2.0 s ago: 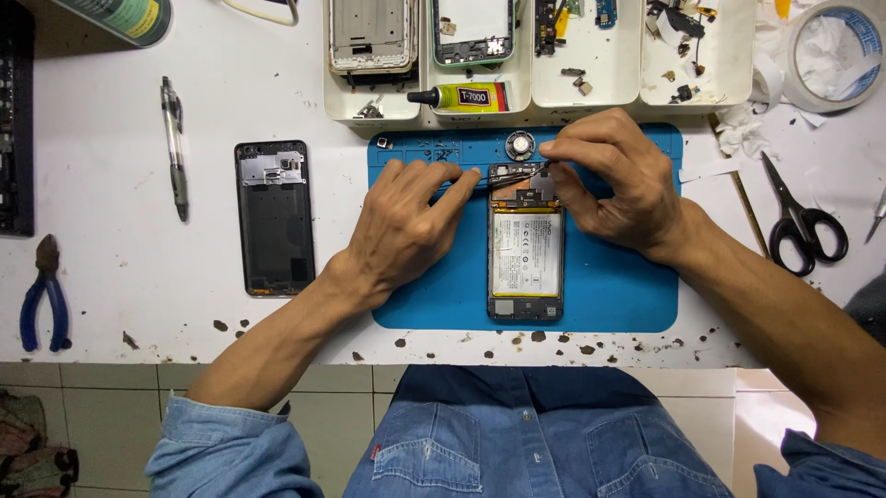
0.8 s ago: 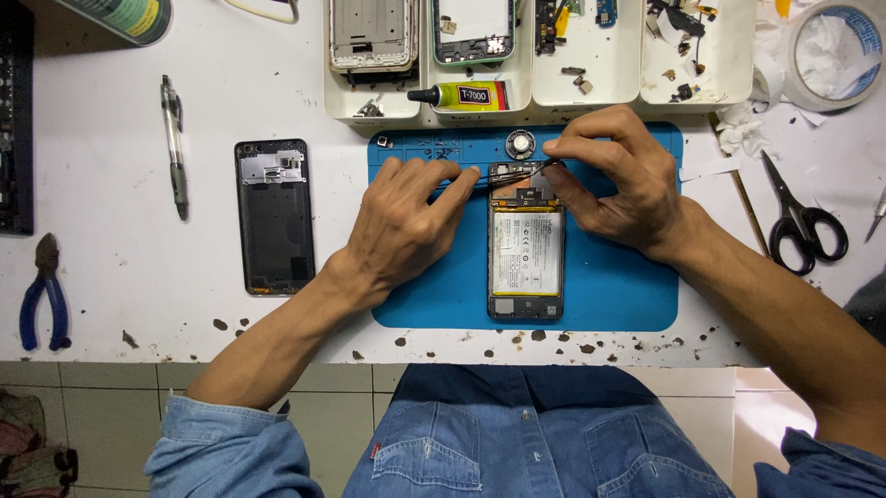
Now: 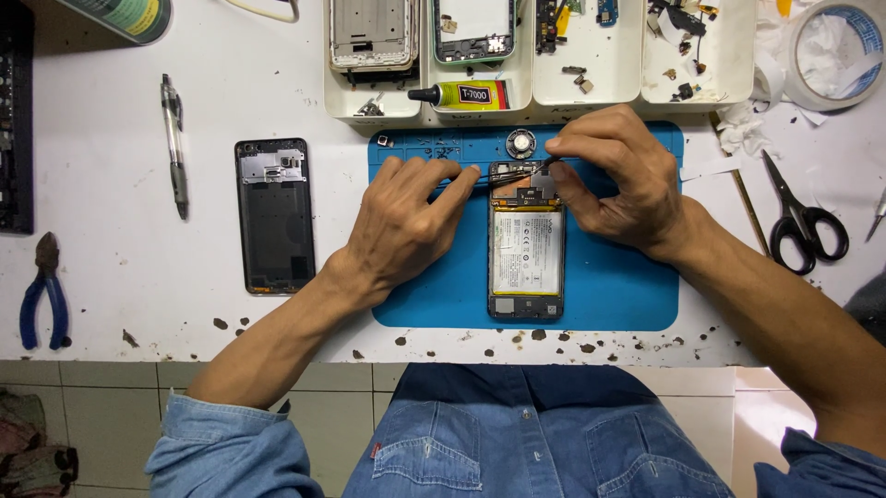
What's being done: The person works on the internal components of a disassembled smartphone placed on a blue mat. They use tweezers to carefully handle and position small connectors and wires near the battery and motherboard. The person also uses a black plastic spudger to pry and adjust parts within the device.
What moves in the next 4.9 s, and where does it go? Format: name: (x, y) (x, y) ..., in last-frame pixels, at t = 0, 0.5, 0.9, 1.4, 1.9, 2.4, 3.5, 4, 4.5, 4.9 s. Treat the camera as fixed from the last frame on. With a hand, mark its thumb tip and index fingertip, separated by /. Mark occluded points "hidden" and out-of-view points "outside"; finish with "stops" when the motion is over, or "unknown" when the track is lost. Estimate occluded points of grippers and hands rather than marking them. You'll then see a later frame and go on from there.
black tweezers: (486, 180) (486, 180) (486, 180) (486, 180) (486, 179) (486, 180) (487, 181) (486, 181) (482, 181) (467, 185)
thin black screwdriver: (551, 159) (549, 161) (551, 161) (553, 159) (553, 160) (556, 159) (555, 160) (556, 159) (573, 132) (575, 133)
left hand: (464, 180)/(477, 174) (462, 178)/(480, 173) (463, 179)/(479, 173) (463, 180)/(479, 172) (464, 180)/(480, 172) (466, 181)/(480, 173) (463, 181)/(479, 176) (462, 180)/(478, 175) (457, 180)/(467, 176) (447, 180)/(455, 177)
right hand: (550, 160)/(548, 143) (553, 157)/(544, 146) (555, 158)/(547, 144) (559, 156)/(551, 142) (558, 155)/(552, 143) (559, 155)/(554, 139) (554, 160)/(552, 143) (557, 159)/(555, 142) (589, 122)/(597, 97) (584, 130)/(591, 104)

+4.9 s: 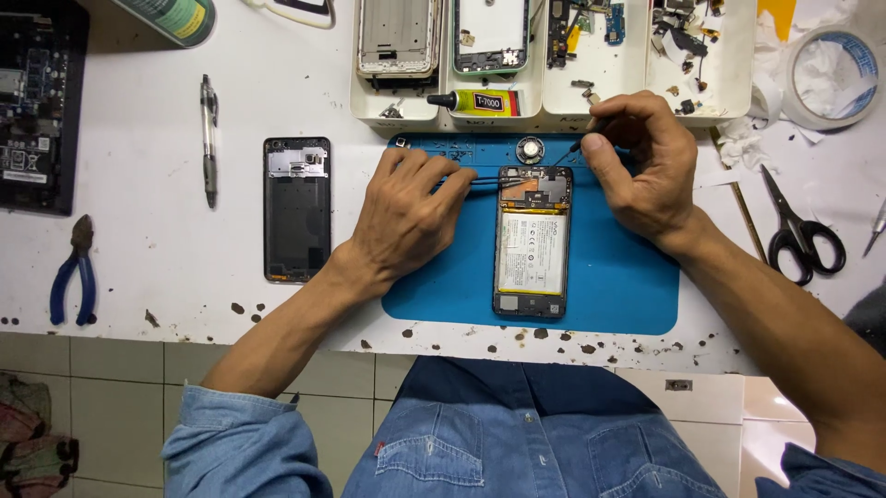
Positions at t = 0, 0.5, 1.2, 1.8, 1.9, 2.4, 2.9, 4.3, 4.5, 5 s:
black tweezers: (479, 184) (455, 165) (458, 166) (601, 172) (613, 165) (626, 155) (624, 151) (491, 168) stops
thin black screwdriver: (581, 140) (589, 134) (723, 113) (742, 106) (738, 107) (736, 106) (736, 107) (607, 146) (604, 150) (584, 145)
left hand: (461, 178)/(468, 176) (443, 162)/(450, 162) (444, 160)/(449, 158) (563, 167)/(576, 167) (578, 157)/(587, 160) (582, 155)/(600, 150) (583, 156)/(599, 148) (464, 201)/(478, 191) (467, 202)/(476, 200) (454, 178)/(483, 155)
right hand: (589, 137)/(597, 113) (588, 130)/(593, 111) (742, 86)/(732, 62) (761, 74)/(750, 49) (758, 75)/(746, 51) (753, 74)/(741, 50) (753, 75)/(742, 49) (605, 136)/(609, 128) (606, 140)/(606, 137) (585, 141)/(582, 130)

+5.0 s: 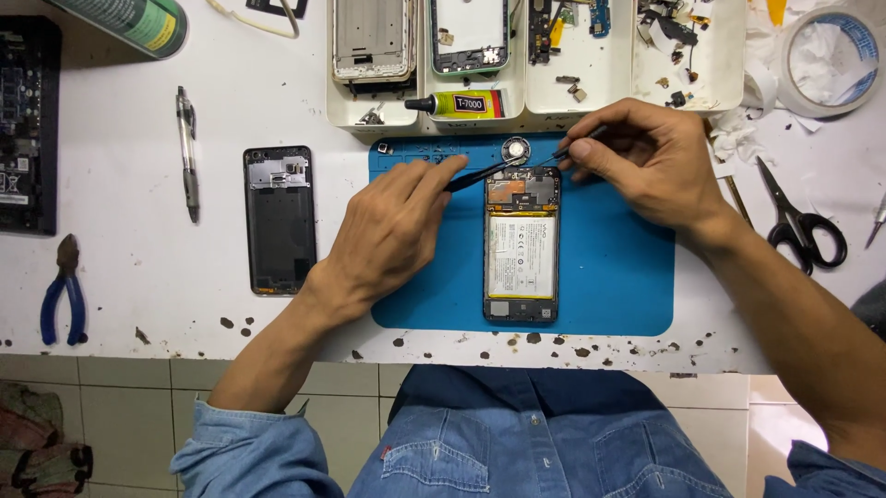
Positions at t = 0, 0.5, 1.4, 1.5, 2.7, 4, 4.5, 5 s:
black tweezers: (471, 177) (494, 215) (502, 215) (502, 214) (456, 164) (460, 175) stops
thin black screwdriver: (568, 149) (559, 157) (560, 171) (561, 170) (532, 174) (517, 184) stops
left hand: (435, 189)/(463, 164) (470, 207)/(501, 200) (467, 208)/(505, 196) (468, 209)/(505, 197) (427, 193)/(450, 185) (445, 203)/(460, 195) stops
right hand: (568, 146)/(565, 134) (563, 160)/(567, 149) (564, 173)/(560, 165) (566, 169)/(564, 164) (530, 182)/(525, 163) (500, 184)/(495, 177) stops

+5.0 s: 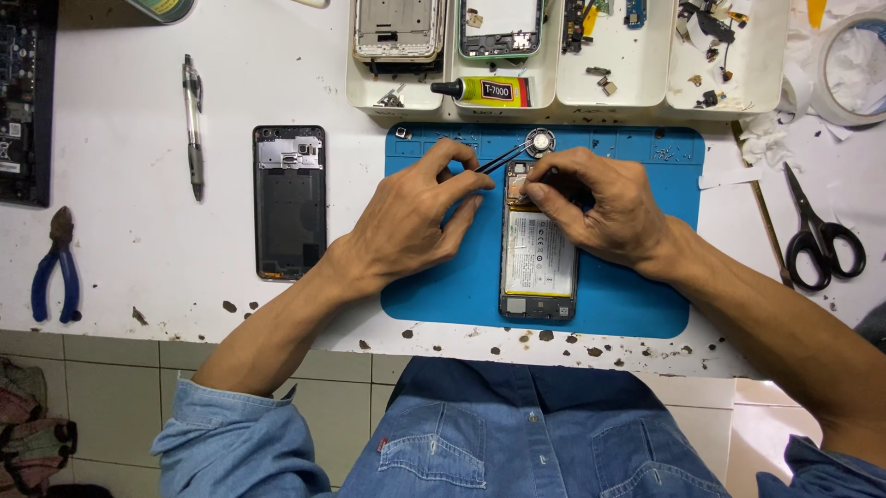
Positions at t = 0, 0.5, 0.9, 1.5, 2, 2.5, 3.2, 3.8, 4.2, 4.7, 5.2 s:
black tweezers: (486, 166) (485, 167) (486, 168) (490, 161) (468, 182) stops
thin black screwdriver: (547, 177) (546, 175) (552, 168) (602, 135) (556, 167) (544, 184) (544, 182) (515, 194) (518, 192) (513, 200) (511, 199)
left hand: (470, 192)/(488, 186) (470, 193)/(488, 187) (470, 192)/(488, 188) (460, 177)/(485, 173) (450, 188)/(478, 174) stops
right hand: (532, 177)/(528, 169) (535, 175)/(532, 167) (540, 170)/(539, 162) (617, 114)/(599, 121) (541, 173)/(543, 161) (527, 187)/(523, 180) (524, 185)/(522, 180) (518, 202)/(501, 200) (514, 205)/(502, 202) (516, 198)/(501, 191) (514, 199)/(499, 188)

